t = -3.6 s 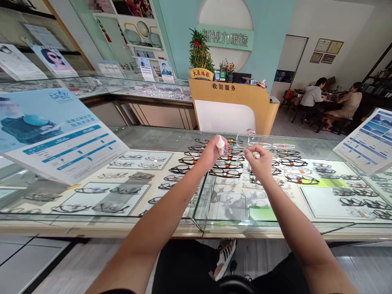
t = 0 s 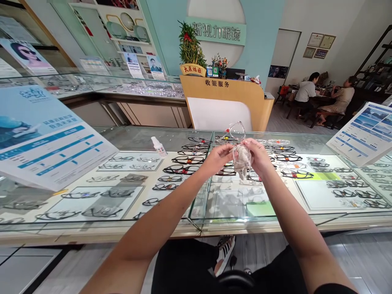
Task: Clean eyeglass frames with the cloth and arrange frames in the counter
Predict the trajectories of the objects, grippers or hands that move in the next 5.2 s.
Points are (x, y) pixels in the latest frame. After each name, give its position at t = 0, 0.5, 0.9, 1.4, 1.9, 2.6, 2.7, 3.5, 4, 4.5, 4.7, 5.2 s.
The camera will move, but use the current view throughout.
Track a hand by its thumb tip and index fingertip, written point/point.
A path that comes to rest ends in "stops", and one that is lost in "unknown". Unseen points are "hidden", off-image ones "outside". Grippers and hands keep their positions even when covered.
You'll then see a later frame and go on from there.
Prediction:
clear eyeglasses with red accents: (237, 137) (249, 139) (249, 138) (236, 143) (235, 143) (233, 151) (232, 151) (233, 150) (231, 152) (241, 140) (242, 138) (247, 137)
beige cleaning cloth: (241, 158) (223, 148) (224, 145) (222, 141) (225, 146) (225, 150) (225, 150) (223, 146) (222, 150) (224, 148) (225, 155) (232, 161)
left hand: (241, 154)/(235, 154) (221, 133)/(218, 136) (217, 131)/(216, 133) (221, 137)/(219, 134) (229, 139)/(224, 146) (230, 146)/(224, 140) (230, 146)/(221, 137) (225, 142)/(221, 133) (226, 142)/(221, 136) (221, 136)/(217, 137) (227, 143)/(221, 140) (236, 150)/(234, 150)
right hand: (242, 140)/(242, 145) (251, 135)/(253, 138) (251, 135)/(254, 139) (232, 146)/(236, 150) (229, 149)/(233, 153) (226, 153)/(231, 158) (225, 155)/(230, 160) (231, 149)/(234, 155) (226, 156)/(229, 159) (241, 140)/(241, 145) (244, 139)/(245, 144) (249, 137)/(248, 141)

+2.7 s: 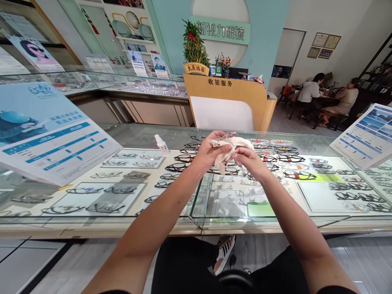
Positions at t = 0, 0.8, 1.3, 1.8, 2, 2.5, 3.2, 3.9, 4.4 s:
clear eyeglasses with red accents: (235, 150) (236, 150) (234, 151) (244, 139) (245, 138) (250, 137) (248, 137) (243, 139) (245, 138)
beige cleaning cloth: (228, 149) (226, 146) (225, 149) (227, 147) (228, 155) (235, 161) (235, 158) (232, 162) (236, 158)
left hand: (233, 146)/(224, 136) (228, 141)/(224, 132) (229, 141)/(224, 135) (224, 135)/(220, 136) (230, 142)/(224, 139) (238, 150)/(236, 150) (239, 148)/(237, 152) (242, 151)/(233, 154) (243, 153)/(239, 155)
right hand: (228, 154)/(232, 159) (234, 148)/(237, 155) (229, 155)/(232, 158) (244, 140)/(244, 145) (248, 138)/(248, 143) (252, 136)/(251, 140) (247, 136)/(249, 141) (239, 143)/(242, 148) (241, 141)/(244, 147)

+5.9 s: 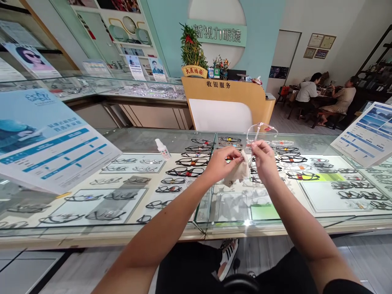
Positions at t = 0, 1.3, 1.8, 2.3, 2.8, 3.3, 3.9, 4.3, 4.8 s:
clear eyeglasses with red accents: (255, 139) (244, 153) (231, 140) (232, 138) (237, 60) (241, 76) (236, 80) stops
beige cleaning cloth: (238, 169) (248, 197) stops
left hand: (243, 158)/(239, 160) (244, 163)/(236, 138) (230, 145)/(207, 127) (229, 141)/(208, 128) (229, 86)/(188, 40) (228, 91)/(201, 54) (237, 93)/(198, 56) (245, 99)/(200, 50) (246, 104)/(203, 39)
right hand: (249, 142)/(253, 147) (247, 156)/(250, 160) (253, 146)/(260, 132) (243, 146)/(252, 129) (261, 89)/(275, 67) (263, 96)/(277, 80) (257, 99)/(260, 83) (254, 101)/(253, 86) (252, 102)/(249, 94)

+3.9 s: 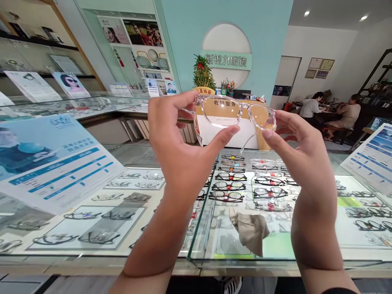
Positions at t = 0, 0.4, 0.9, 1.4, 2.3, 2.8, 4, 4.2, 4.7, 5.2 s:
clear eyeglasses with red accents: (239, 113) (237, 113) (237, 114) (240, 110) (248, 113) (248, 114) (243, 111) (242, 110) (242, 111) (238, 113)
left hand: (239, 126)/(202, 94) (247, 133)/(204, 92) (248, 137)/(207, 85) (232, 125)/(205, 95) (235, 124)/(221, 109) (235, 126)/(218, 105) (229, 123)/(217, 106) (229, 123)/(217, 103) (235, 124)/(209, 103) (238, 131)/(202, 95)
right hand: (260, 130)/(263, 113) (257, 131)/(256, 115) (255, 132)/(252, 122) (255, 126)/(270, 109) (261, 124)/(279, 101) (261, 127)/(275, 105) (255, 127)/(274, 110) (254, 127)/(272, 107) (253, 127)/(264, 110) (251, 128)/(257, 112)

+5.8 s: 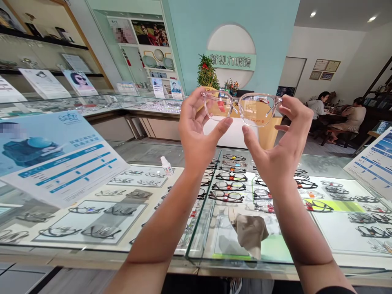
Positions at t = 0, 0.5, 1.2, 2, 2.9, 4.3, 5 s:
clear eyeglasses with red accents: (238, 106) (245, 115) (244, 116) (240, 115) (241, 118) (221, 144) (215, 151)
left hand: (233, 125)/(204, 89) (240, 136)/(199, 92) (244, 130)/(200, 86) (236, 128)/(203, 96) (224, 108)/(240, 121) (155, 184)/(156, 187) (157, 184)/(157, 187)
right hand: (248, 125)/(274, 94) (290, 110)/(277, 106) (287, 110)/(272, 103) (278, 109)/(263, 111) (240, 136)/(236, 110) (218, 148)/(224, 146) unknown

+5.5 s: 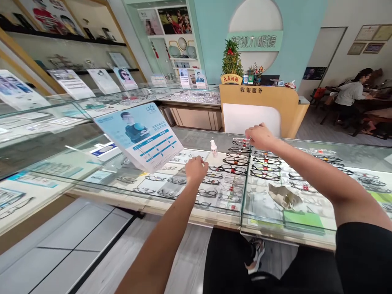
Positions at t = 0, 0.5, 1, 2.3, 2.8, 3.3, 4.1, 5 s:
wide shallow counter drawer: hidden hidden hidden (288, 240) (295, 246) (300, 248) (338, 272) (332, 277)
left hand: (203, 163)/(203, 164) (205, 163)/(202, 165) (260, 209)/(254, 211) (263, 229)/(259, 231) (265, 237)/(264, 237) outside (279, 280)/(275, 271) outside
right hand: (251, 139)/(246, 139) (332, 188)/(322, 185) (355, 205)/(351, 201) outside (377, 243)/(363, 243) (382, 262)/(372, 262) outside outside

